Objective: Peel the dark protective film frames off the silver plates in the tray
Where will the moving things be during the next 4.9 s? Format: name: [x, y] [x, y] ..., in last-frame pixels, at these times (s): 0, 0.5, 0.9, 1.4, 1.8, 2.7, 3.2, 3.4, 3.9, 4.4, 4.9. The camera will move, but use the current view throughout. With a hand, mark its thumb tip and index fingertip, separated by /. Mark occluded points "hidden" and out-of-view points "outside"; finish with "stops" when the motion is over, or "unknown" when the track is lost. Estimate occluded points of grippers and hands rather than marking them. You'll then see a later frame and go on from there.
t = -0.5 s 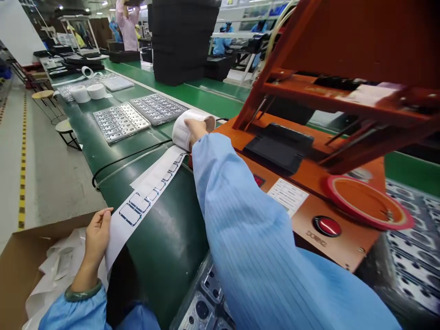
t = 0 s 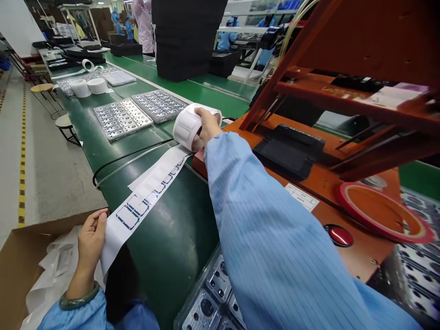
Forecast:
white roll of film frames: hidden [156, 152] [146, 165] [146, 168] [140, 172] [157, 164] [153, 161] [153, 162] [146, 164] stops
white backing strip with dark frames: [143, 198] [122, 244] [118, 257] [121, 255] [124, 244] [124, 231] [119, 229] [117, 231] [86, 273] [89, 247] [83, 265]
left hand: [105, 215]/[106, 212] [84, 267]/[93, 255] [95, 281]/[103, 268] [98, 280]/[107, 268] [95, 279]/[107, 270] [74, 272]/[82, 266] [69, 271]/[75, 269] [65, 274]/[71, 272] outside [17, 325]/[24, 323] [56, 307]/[69, 294]

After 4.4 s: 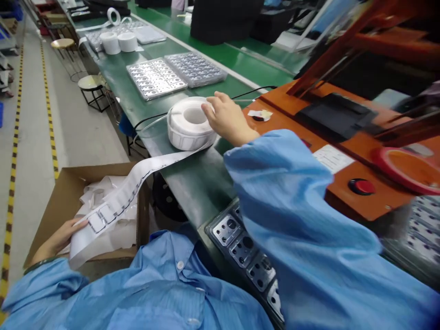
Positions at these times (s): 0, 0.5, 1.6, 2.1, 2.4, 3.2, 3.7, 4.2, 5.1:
white backing strip with dark frames: [131, 188] [140, 190] [168, 176] [206, 151] [203, 149] [190, 161] [187, 166] [170, 172] [165, 173]
left hand: [91, 223]/[92, 226] [122, 213]/[125, 211] [153, 177]/[155, 166] [202, 156]/[200, 153] [203, 152]/[196, 155] [204, 147]/[204, 148] [203, 141]/[200, 146] [96, 130]/[97, 129] [138, 212]/[140, 207]
right hand: [203, 105]/[207, 100] [145, 206]/[142, 198] [211, 154]/[206, 150] [219, 152]/[208, 142] [208, 142]/[205, 136] [208, 143]/[205, 142] [209, 143]/[206, 145] [211, 157]/[207, 149] [209, 181]/[205, 181]

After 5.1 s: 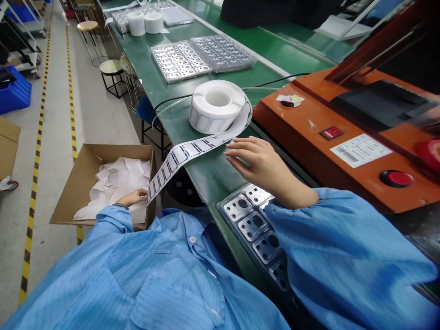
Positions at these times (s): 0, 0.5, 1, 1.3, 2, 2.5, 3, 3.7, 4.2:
white backing strip with dark frames: [180, 156] [181, 158] [182, 161] [182, 166] [177, 157] [171, 148] [175, 159] [196, 153] [196, 153]
dark film frame: hidden hidden hidden hidden [158, 188] [156, 184] [221, 185] [390, 281] outside
right hand: [229, 158]/[224, 159] [198, 171]/[193, 174] [191, 173]/[186, 176] [191, 173]/[186, 176] [154, 198]/[160, 194] [156, 195]/[158, 197] [228, 178]/[235, 190] outside/[381, 289] outside

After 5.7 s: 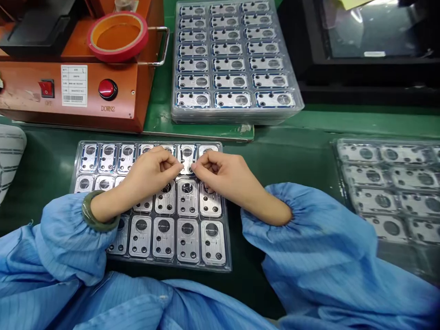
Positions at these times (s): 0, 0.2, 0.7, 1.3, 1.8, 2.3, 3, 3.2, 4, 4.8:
dark film frame: [186, 159] [188, 158] [190, 157] [191, 158] [192, 159] [191, 159] [201, 144] [194, 150] [186, 160] [178, 166]
silver plate with holes: [187, 157] [187, 157] [187, 157] [187, 157] [187, 157] [187, 157] [200, 142] [194, 148] [187, 159] [180, 164]
left hand: [181, 165]/[175, 173] [183, 165]/[178, 172] [183, 163]/[180, 171] [182, 163]/[180, 169] [183, 167]/[181, 168] [182, 167]/[180, 167] [180, 160]/[181, 144] [190, 164]/[189, 159] [180, 158]/[179, 164] [168, 151]/[168, 159]
right hand: [194, 167]/[199, 175] [195, 165]/[200, 174] [196, 165]/[201, 174] [196, 165]/[199, 173] [200, 167]/[201, 174] [201, 168]/[204, 174] [203, 162]/[214, 163] [198, 168]/[209, 170] [195, 173]/[200, 176] [197, 179]/[192, 179]

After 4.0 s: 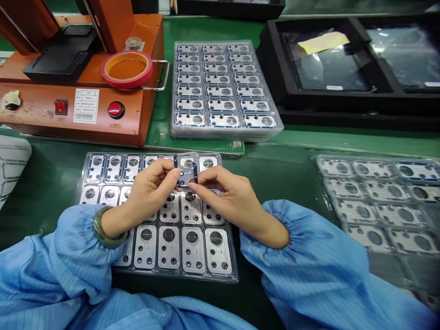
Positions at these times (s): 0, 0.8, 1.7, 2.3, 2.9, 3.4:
dark film frame: [186, 172] [181, 177] [179, 180] [183, 181] [182, 175] [173, 177]
silver plate with holes: [186, 171] [181, 176] [179, 180] [183, 181] [182, 175] [173, 177]
left hand: [180, 170]/[178, 176] [169, 164]/[169, 171] [172, 167]/[170, 169] [169, 172]/[173, 170] [175, 165]/[178, 165] [142, 201]/[149, 176]
right hand: [193, 185]/[198, 188] [195, 190]/[190, 191] [189, 191]/[194, 200] [193, 185]/[198, 188] [194, 181]/[191, 175] [193, 169]/[195, 169]

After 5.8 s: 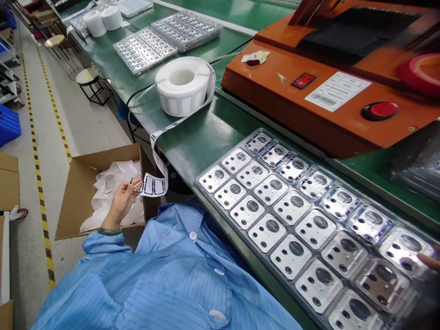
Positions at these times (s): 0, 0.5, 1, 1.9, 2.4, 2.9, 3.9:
white backing strip with dark frames: [157, 156] [164, 135] [164, 135] [164, 135] hidden hidden hidden
dark film frame: [137, 184] [117, 195] [214, 182] [426, 235] outside outside outside
left hand: [133, 186]/[132, 189] [108, 204]/[107, 204] [202, 190]/[201, 186] [422, 235]/[389, 220] outside/[439, 251] outside/[414, 261] [427, 268]/[405, 266]

